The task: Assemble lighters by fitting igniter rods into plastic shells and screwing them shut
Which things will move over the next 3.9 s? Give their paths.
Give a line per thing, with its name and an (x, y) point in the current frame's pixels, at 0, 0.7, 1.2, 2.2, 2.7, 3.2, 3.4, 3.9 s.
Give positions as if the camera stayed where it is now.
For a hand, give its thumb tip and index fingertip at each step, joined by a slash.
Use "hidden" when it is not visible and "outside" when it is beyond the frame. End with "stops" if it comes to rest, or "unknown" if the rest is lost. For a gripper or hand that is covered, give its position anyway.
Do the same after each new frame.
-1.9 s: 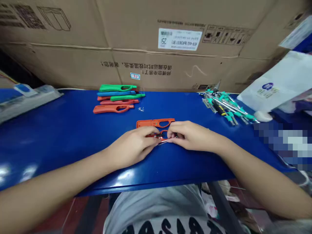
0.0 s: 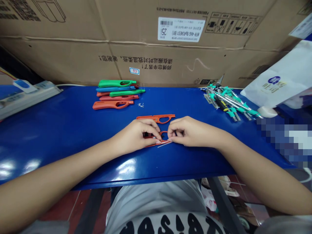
orange-red lighter shell half with igniter rod: (159, 141) (159, 143) (161, 138) (162, 134) stops
left hand: (160, 141)/(164, 141) (163, 144)/(165, 140) (161, 137)/(166, 137) (152, 137)/(161, 134) stops
right hand: (173, 138)/(173, 142) (168, 141)/(173, 139) (170, 139)/(175, 136) (209, 98)/(211, 95) (208, 99)/(209, 96) (207, 100)/(206, 98) (208, 96)/(208, 93) (200, 99)/(197, 98)

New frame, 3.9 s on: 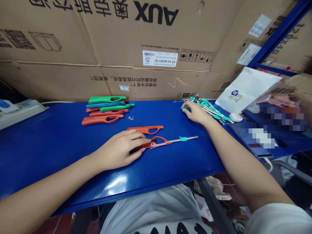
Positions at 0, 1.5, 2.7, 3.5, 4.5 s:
orange-red lighter shell half with igniter rod: (152, 143) (147, 148) (146, 148) (146, 147) (146, 144)
teal plastic trigger: (186, 108) (156, 143) (152, 145) stops
left hand: (144, 148)/(152, 144) (146, 150)/(150, 146) (146, 151)/(148, 145) (146, 151)/(154, 143) (149, 144)/(152, 142)
right hand: (184, 109)/(182, 109) (164, 143)/(165, 145) (160, 146)/(161, 150) (159, 148)/(159, 143) (156, 146)/(151, 141)

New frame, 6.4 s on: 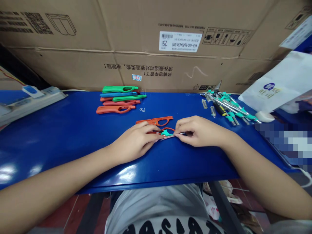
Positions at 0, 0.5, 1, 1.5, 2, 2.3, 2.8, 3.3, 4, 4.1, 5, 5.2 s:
orange-red lighter shell half with igniter rod: (160, 135) (164, 136) (163, 139) (160, 142) (161, 142) (160, 139) stops
teal plastic trigger: (166, 133) (169, 134) (170, 137) (172, 139) (174, 141) (168, 137) (166, 135) (166, 135) hidden hidden hidden hidden
small clear lighter fuel tank: (213, 112) (201, 107) (190, 104) (160, 133) (148, 129) (153, 129) (153, 132) (152, 133) (154, 134) stops
left hand: (157, 140)/(166, 139) (159, 142)/(166, 139) (163, 143)/(168, 132) (160, 134)/(161, 131) (150, 128)/(153, 131) (156, 125)/(153, 134) (162, 130)/(156, 135) (162, 133)/(160, 136) (161, 134)/(163, 135) stops
right hand: (179, 136)/(176, 141) (206, 110)/(211, 109) (193, 110)/(193, 108) (168, 138)/(163, 130) (175, 143)/(171, 146) (170, 138)/(171, 137) (168, 138)/(170, 135) (167, 136)/(168, 135) (165, 138)/(165, 138) stops

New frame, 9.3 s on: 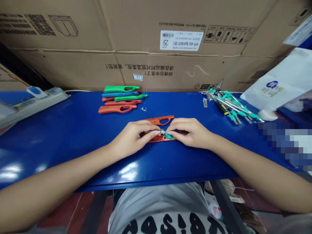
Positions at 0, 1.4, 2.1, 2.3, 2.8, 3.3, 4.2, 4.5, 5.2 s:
small clear lighter fuel tank: (156, 133) (158, 135) (158, 135) (158, 135) (154, 138) (156, 137) (159, 139) (157, 138) hidden
left hand: (159, 132)/(163, 133) (162, 136)/(164, 138) (162, 135)/(164, 138) (162, 135)/(165, 138) (159, 140)/(159, 139) (156, 138)/(159, 138) (160, 141)/(162, 140) (160, 141)/(162, 138) (156, 144)/(173, 141)
right hand: (170, 134)/(167, 136) (169, 136)/(168, 137) (171, 135)/(168, 136) (171, 135)/(168, 136) (173, 132)/(168, 128) (169, 136)/(164, 131) (169, 136)/(165, 135) (169, 133)/(166, 132) (179, 137)/(170, 133)

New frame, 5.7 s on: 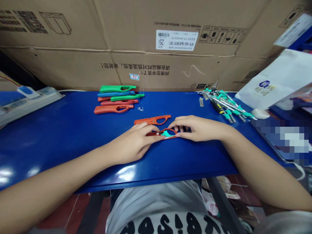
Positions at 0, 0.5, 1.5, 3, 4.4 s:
left hand: (151, 142)/(168, 139) (151, 141)/(165, 140) (154, 139)/(163, 135) (154, 140)/(161, 135) (152, 139)/(165, 138)
right hand: (180, 134)/(168, 132) (179, 134)/(168, 132) (175, 127)/(169, 124) (182, 132)/(180, 136) (175, 136)/(179, 136)

